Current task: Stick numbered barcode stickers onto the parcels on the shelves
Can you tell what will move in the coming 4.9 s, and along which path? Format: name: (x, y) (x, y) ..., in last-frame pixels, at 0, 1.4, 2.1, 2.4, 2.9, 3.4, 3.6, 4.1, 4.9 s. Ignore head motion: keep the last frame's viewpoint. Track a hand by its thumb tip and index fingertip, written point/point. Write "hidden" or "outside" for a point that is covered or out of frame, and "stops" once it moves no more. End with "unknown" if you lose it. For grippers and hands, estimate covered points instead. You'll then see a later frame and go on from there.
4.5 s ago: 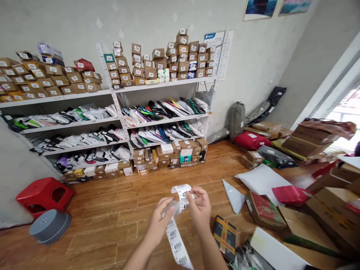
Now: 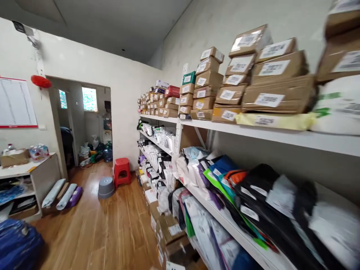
barcode sticker 4005: hidden (164, 144) (164, 143) (166, 144) (170, 142) (170, 143) (170, 145) (172, 144) (169, 141)
barcode sticker 4006: hidden (161, 144) (163, 144) (164, 143) (166, 142) (166, 142) (167, 144) (169, 143) (165, 141)

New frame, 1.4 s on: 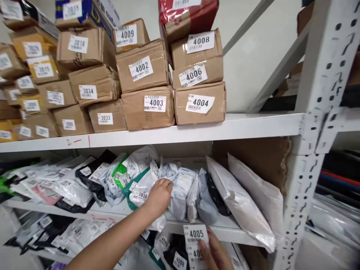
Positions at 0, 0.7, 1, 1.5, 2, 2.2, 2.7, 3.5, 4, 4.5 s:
strip of numbered barcode stickers: (197, 249) (193, 244) (211, 249) (206, 244) (216, 242) (217, 236) (228, 241) (217, 238) outside (190, 268)
barcode sticker 4005: (196, 233) (188, 228) (208, 230) (206, 210) (211, 216) (212, 220) (221, 212) (222, 216) (209, 227) (263, 230)
barcode sticker 4006: (197, 254) (206, 245) (209, 241) (204, 222) (215, 228) (216, 232) (225, 225) (223, 233) (206, 238) (190, 244)
barcode sticker 4007: hidden hidden (211, 252) (204, 235) (215, 239) (218, 243) (227, 237) hidden hidden (190, 260)
barcode sticker 4008: hidden hidden (212, 262) (205, 244) (216, 246) (220, 251) (228, 244) hidden hidden outside
small grey plastic parcel: (207, 199) (207, 199) (205, 196) (203, 191) (204, 188) (203, 189) (204, 176) (203, 206) stops
left hand: (171, 197)/(175, 186) (196, 187)/(195, 185) (195, 187)/(198, 175) (206, 180)/(201, 177) (193, 178)/(191, 181) (193, 179)/(191, 182) (211, 196)/(222, 204) (219, 231)/(212, 215) (211, 239)/(216, 246) (185, 233)/(182, 241)
right hand: (201, 244)/(196, 227) (196, 235)/(193, 230) (215, 236)/(213, 228) (209, 215)/(211, 199) (220, 221)/(211, 207) (219, 225)/(213, 209) (230, 213)/(219, 207) (226, 221)/(221, 229) (220, 242)/(211, 229) (244, 235)/(252, 232)

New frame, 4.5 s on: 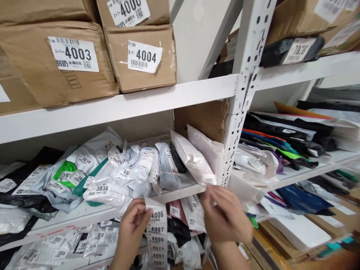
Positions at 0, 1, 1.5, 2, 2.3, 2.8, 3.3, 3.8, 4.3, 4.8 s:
strip of numbered barcode stickers: (157, 236) (183, 212) (180, 210) (181, 206) (183, 209) (216, 214) (196, 194) (193, 194) (205, 212) (220, 198)
barcode sticker 4005: (209, 181) (170, 179) stops
barcode sticker 4006: (157, 215) (185, 173) (180, 171) (181, 164) hidden hidden hidden hidden hidden hidden
barcode sticker 4007: (157, 229) (186, 184) (181, 184) (180, 177) (189, 181) (209, 189) (191, 163) (194, 157) (190, 158) hidden
barcode sticker 4008: (157, 239) (185, 195) (181, 198) (182, 189) (187, 186) (213, 202) (194, 176) (196, 169) (201, 194) (214, 157)
barcode sticker 4013: (158, 249) (184, 204) (181, 212) (181, 202) (185, 202) (217, 215) (197, 190) (197, 182) (206, 213) (215, 171)
barcode sticker 4003: hidden hidden (180, 225) (181, 212) (183, 213) (221, 227) (197, 200) (195, 192) (211, 228) (217, 184)
pale pink padded mailer: (191, 159) (191, 159) (191, 159) (191, 159) (191, 159) (196, 153) (195, 142) (195, 142) (200, 156) (194, 151)
left hand: (151, 209)/(149, 217) (179, 167)/(181, 168) (183, 174)/(180, 169) (181, 165)/(186, 161) (179, 165)/(182, 167) (194, 161)/(199, 164) (199, 157)/(192, 159) (196, 153)/(189, 157) (192, 153)/(183, 149) (219, 148)/(216, 153)
right hand: (197, 190)/(202, 187) (189, 171)/(185, 169) (181, 170)/(176, 171) (180, 164)/(184, 176) (181, 168)/(181, 176) (211, 179)/(206, 171) (199, 160)/(196, 161) (199, 160)/(196, 164) (205, 190)/(206, 194) (220, 158)/(212, 162)

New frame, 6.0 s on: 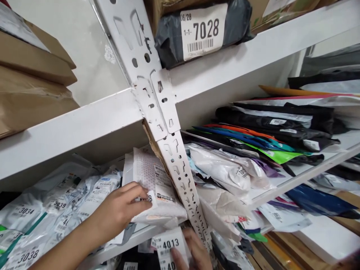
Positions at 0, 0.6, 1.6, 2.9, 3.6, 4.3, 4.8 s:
strip of numbered barcode stickers: hidden (160, 256) outside hidden hidden hidden hidden
barcode sticker 4013: hidden (168, 255) outside outside hidden hidden hidden
pale pink padded mailer: (129, 174) (145, 192) stops
left hand: (137, 199)/(155, 204) (135, 235)/(145, 216) outside unknown

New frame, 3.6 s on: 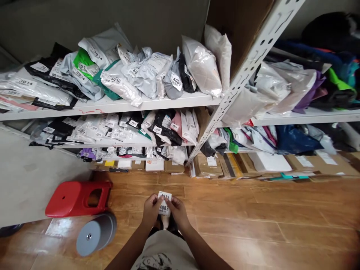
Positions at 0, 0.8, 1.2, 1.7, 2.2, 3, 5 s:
strip of numbered barcode stickers: (164, 205) (174, 215) (172, 218) outside outside outside outside
barcode sticker 4013: (165, 197) (173, 204) (171, 208) outside outside outside outside
barcode sticker 4003: (164, 208) (174, 219) (172, 223) outside outside hidden hidden
left hand: (164, 196)/(161, 204) (173, 210)/(172, 211) (171, 215)/(170, 216) outside outside outside outside
right hand: (166, 200)/(165, 203) (176, 210)/(174, 213) (177, 212)/(173, 211) outside/(132, 261) outside outside outside

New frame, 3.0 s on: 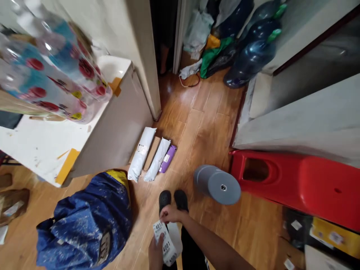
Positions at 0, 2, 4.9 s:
strip of numbered barcode stickers: (167, 241) (165, 224) hidden
barcode sticker 4013: (159, 227) (152, 174) hidden
left hand: (166, 229)/(167, 236) (163, 212)/(165, 218) unknown
right hand: (159, 221)/(162, 218) (171, 171)/(171, 175) outside

